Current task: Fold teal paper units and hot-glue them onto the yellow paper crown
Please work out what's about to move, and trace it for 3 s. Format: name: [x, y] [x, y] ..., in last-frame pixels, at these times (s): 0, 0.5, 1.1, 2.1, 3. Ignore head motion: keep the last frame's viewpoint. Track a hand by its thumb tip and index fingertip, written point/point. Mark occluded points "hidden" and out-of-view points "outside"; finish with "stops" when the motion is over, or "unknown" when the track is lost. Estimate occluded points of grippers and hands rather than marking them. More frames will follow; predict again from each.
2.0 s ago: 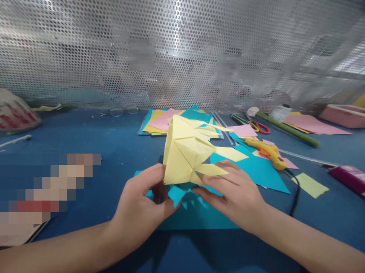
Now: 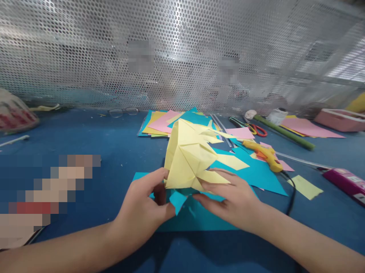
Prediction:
yellow paper crown with teal trim: [190, 159] [192, 160] [189, 158] [191, 163] [157, 134]
left hand: [175, 200]/[179, 187] [176, 200]/[181, 196] [184, 194]/[185, 192] [185, 199]/[190, 204] [154, 140]/[145, 154]
right hand: [197, 191]/[194, 188] [197, 194]/[194, 193] [199, 188]/[196, 182] [201, 198]/[200, 194] [219, 167]/[220, 135]

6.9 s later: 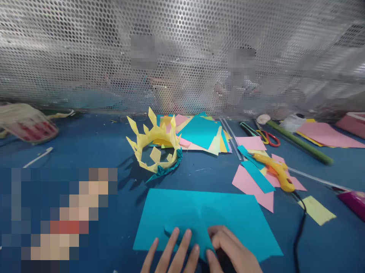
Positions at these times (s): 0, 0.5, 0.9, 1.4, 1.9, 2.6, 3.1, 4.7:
small teal paper sheet: hidden hidden [197, 227] [197, 229] [199, 229] [199, 227] [201, 227] [203, 235]

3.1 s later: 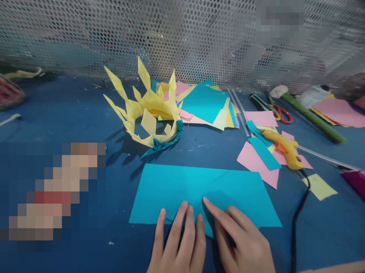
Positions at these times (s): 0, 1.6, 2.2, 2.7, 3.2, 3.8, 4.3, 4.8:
small teal paper sheet: [201, 203] [203, 210] [200, 211] [211, 235] [203, 231] [193, 222] [189, 195] [190, 188]
left hand: [200, 242]/[203, 220] outside/[160, 227] [184, 245]/[190, 214] [169, 190]/[190, 176] outside/[202, 197] [162, 208]/[194, 195] [183, 205]/[187, 185] [185, 204]/[191, 168]
right hand: [215, 219]/[203, 200] [231, 236]/[213, 212] [225, 240]/[210, 222] [219, 206]/[208, 183] [222, 200]/[205, 195] [212, 238]/[205, 239] [194, 201]/[212, 201] [194, 189]/[196, 181]

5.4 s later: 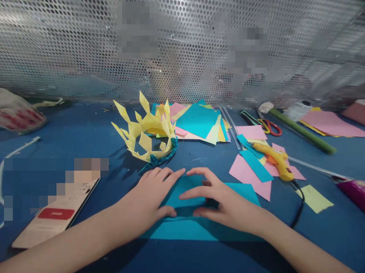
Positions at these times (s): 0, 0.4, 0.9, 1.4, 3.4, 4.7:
left hand: [173, 208]/[184, 172] [163, 210]/[183, 170] [160, 204]/[182, 174] [162, 214]/[181, 173] unknown
right hand: [198, 212]/[182, 200] [197, 204]/[183, 215] [205, 209]/[178, 218] [200, 208]/[178, 212] [197, 208]/[174, 218] [193, 201]/[180, 206]

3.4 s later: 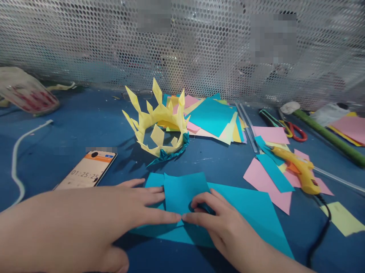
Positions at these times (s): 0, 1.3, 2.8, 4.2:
right hand: [208, 213]/[182, 220] [204, 205]/[190, 209] [205, 210]/[201, 214] [212, 196]/[210, 192]

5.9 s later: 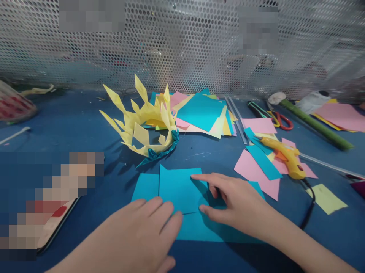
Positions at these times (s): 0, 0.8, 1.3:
left hand: [172, 251]/[183, 222] [155, 264]/[179, 223] [139, 236]/[145, 247]

